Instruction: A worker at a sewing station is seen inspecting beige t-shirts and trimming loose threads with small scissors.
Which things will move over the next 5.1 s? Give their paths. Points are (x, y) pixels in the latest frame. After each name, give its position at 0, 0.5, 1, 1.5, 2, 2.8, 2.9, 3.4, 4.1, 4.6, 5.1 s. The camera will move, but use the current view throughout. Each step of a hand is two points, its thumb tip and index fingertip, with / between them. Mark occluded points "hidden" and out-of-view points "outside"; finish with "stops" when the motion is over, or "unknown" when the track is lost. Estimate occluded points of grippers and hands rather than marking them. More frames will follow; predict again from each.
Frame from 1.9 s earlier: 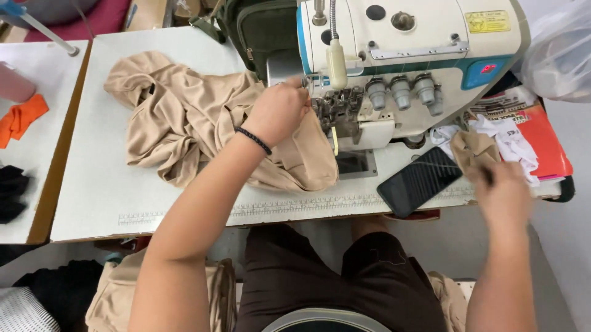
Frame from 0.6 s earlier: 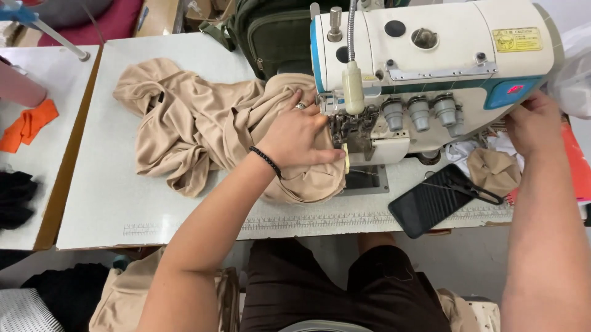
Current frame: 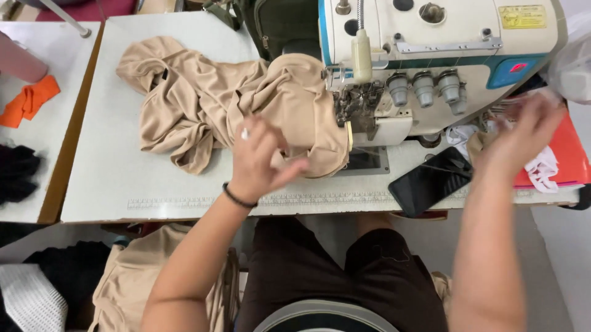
beige t-shirt: (231, 109) (246, 154) (249, 154) (253, 153) (251, 152) (251, 153) (250, 152) (251, 151) stops
left hand: (308, 155)/(283, 144) (301, 218)/(298, 207) (339, 169)/(335, 151) (320, 160)/(329, 156) (318, 159)/(329, 155) (325, 168)/(336, 162) (329, 172)/(337, 165) (321, 159)/(333, 155) (321, 157)/(333, 153) (321, 161)/(335, 156) (331, 175)/(340, 166)
right hand: (536, 99)/(534, 98) (338, 173)/(353, 167) (342, 174)/(361, 166) (342, 171)/(363, 160) (340, 169)/(360, 157) (340, 171)/(355, 158) (343, 171)/(357, 159) (340, 170)/(358, 160) (340, 174)/(365, 158) stops

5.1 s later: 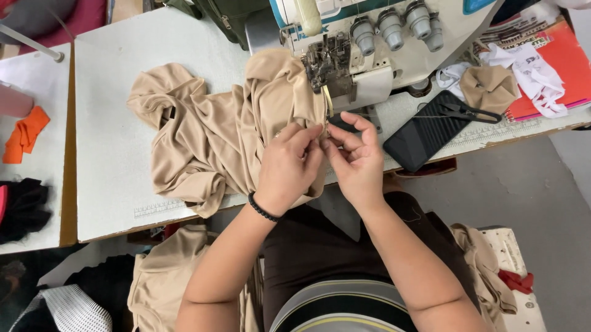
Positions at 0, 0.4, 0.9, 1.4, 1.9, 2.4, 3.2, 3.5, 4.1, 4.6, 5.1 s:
beige t-shirt: (228, 132) (229, 131) (229, 133) (229, 131) (226, 124) (223, 122) (228, 122) (230, 121) (228, 123) (234, 120) (238, 124)
left hand: (312, 142)/(320, 131) (310, 142)/(320, 132) (318, 146)/(322, 133) (310, 117)/(310, 103) (313, 101)/(303, 89) (316, 107)/(317, 104) (315, 107)/(317, 108) (317, 107)/(317, 109) (319, 108)/(317, 105) (320, 148)/(319, 136) (310, 190)/(297, 197)
right hand: (324, 143)/(344, 116) (324, 146)/(345, 117) (324, 135)/(345, 119) (326, 138)/(336, 131) (321, 110)/(330, 94) (327, 119)/(336, 99) (316, 129)/(319, 129) (318, 129)/(323, 126) (322, 133)/(323, 138) (315, 125)/(321, 130) (313, 130)/(322, 133)

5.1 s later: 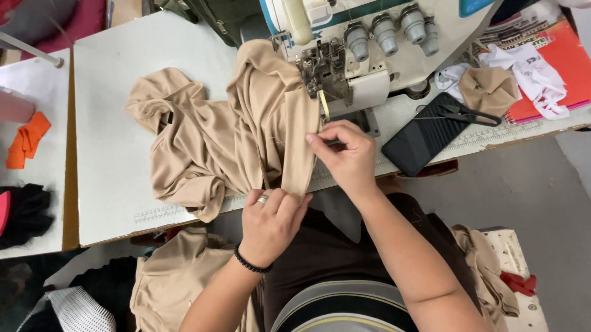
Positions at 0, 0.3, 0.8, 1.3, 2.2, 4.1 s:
beige t-shirt: (233, 134) (231, 136) (232, 136) (231, 136) (232, 129) (162, 159)
left hand: (306, 198)/(293, 205) (320, 197)/(313, 198) (314, 193)/(307, 191) (322, 178)/(312, 180) (257, 47)/(256, 52) (57, 317)/(53, 322)
right hand: (308, 138)/(317, 141) (316, 134)/(322, 137) (317, 140)/(320, 152) (315, 131)/(338, 130) (329, 140)/(336, 134) (194, 172)/(206, 152)

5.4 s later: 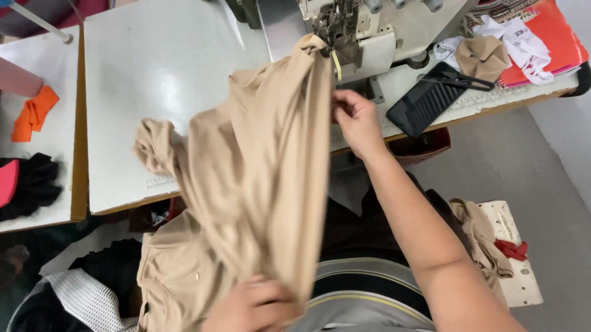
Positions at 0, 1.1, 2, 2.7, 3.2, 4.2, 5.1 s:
beige t-shirt: (257, 171) (275, 151) (278, 158) (281, 160) (273, 138) (279, 123) (286, 119)
left hand: (275, 317)/(285, 303) (321, 283)/(329, 280) (327, 280)/(332, 272) (325, 297)/(328, 291) (324, 244)/(325, 241) (316, 229)/(316, 223) (334, 220)/(337, 215)
right hand: (334, 104)/(330, 96) (334, 106)/(331, 97) (331, 139)/(341, 149) (331, 147)/(331, 138) (327, 117)/(326, 109) (329, 138)/(340, 128) (335, 131)/(349, 141)

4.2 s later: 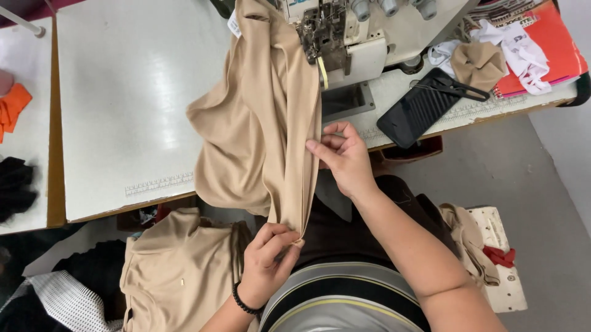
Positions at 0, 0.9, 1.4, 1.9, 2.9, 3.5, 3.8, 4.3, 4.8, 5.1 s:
beige t-shirt: (260, 129) (268, 125) (265, 118) (262, 113) (258, 114) (259, 124) (219, 76) (203, 93) stops
left hand: (297, 242)/(297, 236) (316, 233)/(318, 229) (320, 181)/(319, 180) (321, 147)/(317, 144) (318, 131)/(321, 134) (202, 113)/(192, 98) (135, 19)/outside (309, 116)/(305, 114) (321, 117)/(320, 117) (318, 111)/(321, 108)
right hand: (314, 145)/(326, 134) (321, 137)/(334, 149) (319, 101)/(339, 111) (327, 112)/(339, 113) (317, 107)/(329, 97) (316, 108)/(314, 107) (318, 111)/(319, 109) (320, 102)/(315, 98) (323, 91)/(319, 93) (321, 91)/(320, 96)

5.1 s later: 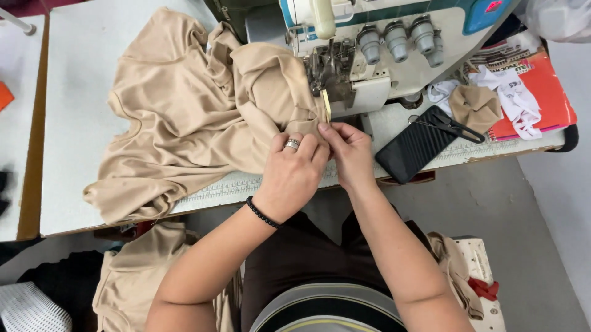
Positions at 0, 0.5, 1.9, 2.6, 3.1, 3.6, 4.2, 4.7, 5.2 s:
beige t-shirt: (205, 118) (199, 119) (164, 135) (162, 150) (247, 131) (229, 181) (209, 284) (221, 308) (156, 306)
left hand: (319, 149)/(323, 145) (311, 124)/(314, 121) (262, 126)/(261, 125) (277, 187)/(299, 170) (329, 99)/(335, 56) (283, 210)/(294, 182) outside outside (100, 288)/(97, 295)
right hand: (322, 124)/(320, 128) (332, 130)/(328, 132) (317, 110)/(314, 97) (329, 157)/(331, 143) (407, 147)/(401, 125) (273, 197)/(286, 129) (382, 230)/(358, 222) (300, 245)/(287, 209) (222, 240)/(220, 240)

